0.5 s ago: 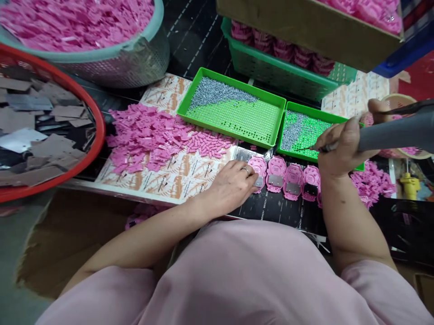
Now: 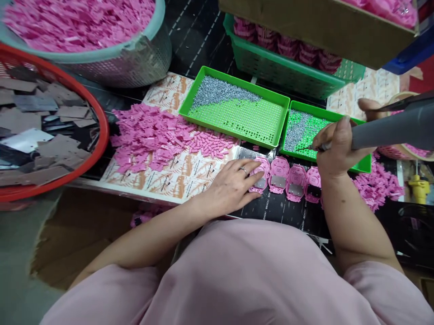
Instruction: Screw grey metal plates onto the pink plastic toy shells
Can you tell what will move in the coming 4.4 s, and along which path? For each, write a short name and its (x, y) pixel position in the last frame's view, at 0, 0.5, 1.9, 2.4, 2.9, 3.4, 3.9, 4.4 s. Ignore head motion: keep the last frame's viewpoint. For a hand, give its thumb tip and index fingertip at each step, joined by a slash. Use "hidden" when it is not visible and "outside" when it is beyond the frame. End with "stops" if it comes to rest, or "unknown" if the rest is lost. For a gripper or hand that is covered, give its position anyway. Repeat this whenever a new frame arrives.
grey electric screwdriver: hidden (323, 199) (403, 140) (369, 156) (319, 179) (303, 170) (426, 206) outside
left hand: (259, 192)/(262, 175) (260, 195)/(262, 177) (256, 193)/(261, 179) (255, 192)/(261, 180) (259, 193)/(264, 182) (261, 193)/(265, 182) (255, 192)/(262, 180) (289, 205)/(303, 187)

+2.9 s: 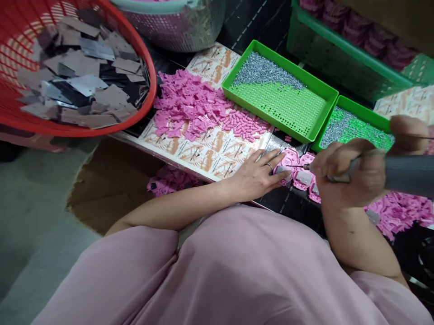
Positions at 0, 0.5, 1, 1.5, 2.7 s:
grey electric screwdriver: (397, 173) (364, 164) outside outside (427, 212)
pink toy shell with grey plate: (286, 165) (283, 165) (288, 166) (247, 169) (247, 169)
pink toy shell with grey plate: (304, 172) (304, 172) (304, 172) (305, 164) (276, 175)
pink toy shell with grey plate: (316, 188) (316, 188) (316, 188) (315, 180) (290, 187)
left hand: (282, 183)/(288, 173) (284, 183)/(289, 174) (278, 182)/(287, 171) (309, 202)/(327, 188) (288, 211)/(304, 193)
right hand: (357, 155)/(356, 159) (317, 149)/(312, 172) outside outside (341, 212)/(355, 194)

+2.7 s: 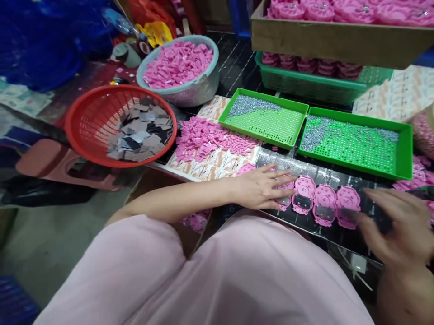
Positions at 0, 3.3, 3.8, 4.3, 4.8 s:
grey electric screwdriver: (424, 193) hidden hidden (402, 189) hidden
pink toy shell with grey plate: (266, 179) (257, 182) stops
pink toy shell with grey plate: (284, 190) (275, 192) stops
left hand: (282, 211)/(297, 193) (229, 164)/(234, 160) (232, 165)/(239, 164) (235, 170)/(240, 166) (237, 165)/(241, 163)

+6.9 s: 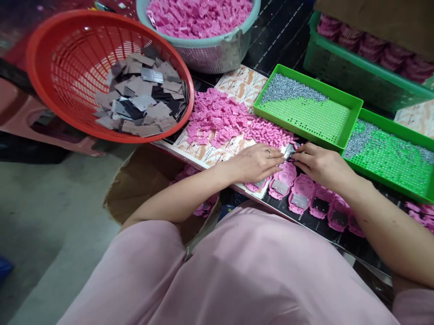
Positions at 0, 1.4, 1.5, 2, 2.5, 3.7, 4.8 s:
left hand: (280, 167)/(286, 160) (273, 205)/(279, 190) (273, 205)/(280, 190) (272, 206)/(279, 189) (276, 208)/(283, 188) (277, 206)/(284, 188) (294, 213)/(304, 199)
right hand: (295, 162)/(290, 157) (261, 164)/(263, 162) (259, 163)/(262, 161) (266, 160)/(276, 157) (296, 157)/(294, 155) (276, 164)/(282, 164) (308, 172)/(309, 170)

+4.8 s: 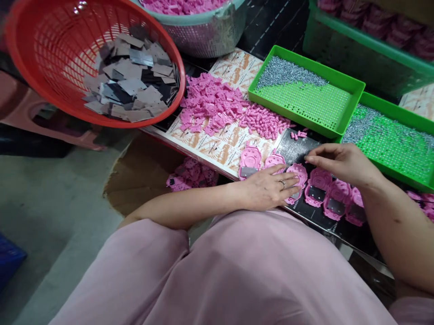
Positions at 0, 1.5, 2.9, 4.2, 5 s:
pink toy shell with grey plate: (295, 182) (289, 172) stops
pink toy shell with black plate: (317, 188) (317, 184) (310, 181) (304, 178) (305, 189)
left hand: (289, 202)/(299, 189) (314, 202)/(322, 194) (305, 203)/(316, 196) (319, 207)/(333, 207) (320, 187)/(320, 182)
right hand: (304, 159)/(305, 159) (311, 141)/(303, 138) (303, 141)/(299, 138) (333, 167)/(332, 164) (328, 158)/(324, 151)

